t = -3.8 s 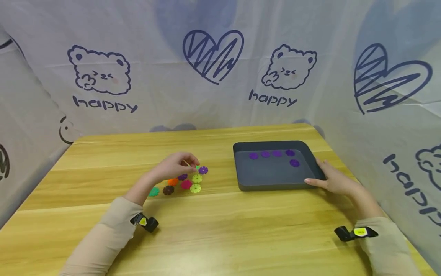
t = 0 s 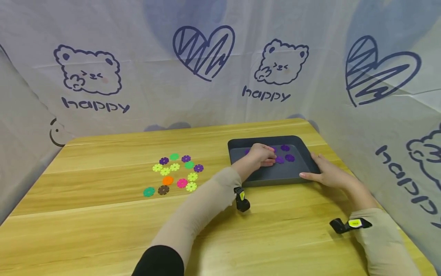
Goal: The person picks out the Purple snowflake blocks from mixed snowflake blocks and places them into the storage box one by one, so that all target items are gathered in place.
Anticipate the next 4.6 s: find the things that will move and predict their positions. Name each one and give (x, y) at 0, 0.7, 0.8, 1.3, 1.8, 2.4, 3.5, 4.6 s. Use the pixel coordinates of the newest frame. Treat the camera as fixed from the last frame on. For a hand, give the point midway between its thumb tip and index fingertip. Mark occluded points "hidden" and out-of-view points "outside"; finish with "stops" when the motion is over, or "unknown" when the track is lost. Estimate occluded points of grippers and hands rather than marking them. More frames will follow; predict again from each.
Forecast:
purple snowflake block: (198, 168) (198, 168) (198, 168) (198, 168) (199, 168) (200, 169) (235, 158) (269, 158)
left hand: (272, 153) (253, 144) (245, 144) (209, 151) (202, 164) (201, 167) (230, 158) (263, 155)

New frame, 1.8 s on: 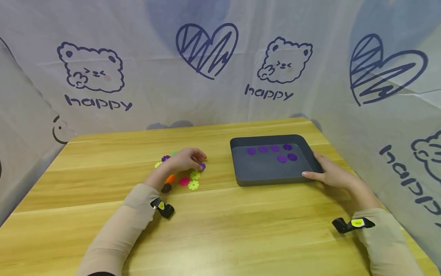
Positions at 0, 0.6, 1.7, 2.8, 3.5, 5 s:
purple snowflake block: (201, 166) (202, 167) (237, 157) (271, 157) stops
left hand: (204, 162) (203, 166) (233, 156) (265, 154) (260, 148) (190, 153)

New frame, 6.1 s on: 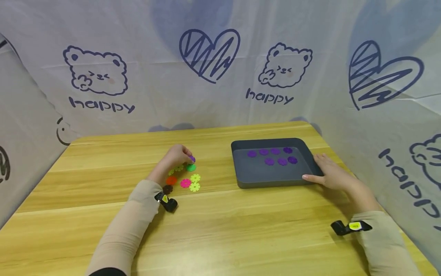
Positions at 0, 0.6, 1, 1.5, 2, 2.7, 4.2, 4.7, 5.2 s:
purple snowflake block: (192, 159) (197, 154) (210, 147) (236, 144) (255, 152) (256, 162) stops
left hand: (193, 159) (197, 151) (209, 144) (234, 142) (251, 150) (251, 157) (178, 141) (169, 153) (172, 159)

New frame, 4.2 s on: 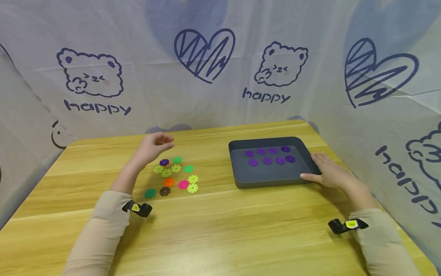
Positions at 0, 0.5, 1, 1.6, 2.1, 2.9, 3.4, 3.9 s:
dark purple snowflake block: (164, 163) (164, 163) (165, 162) (165, 158) (186, 149) (228, 148) (242, 156) (242, 164)
left hand: (175, 142) (166, 154) (169, 160) (166, 158) (184, 148) (224, 146) (237, 154) (239, 158)

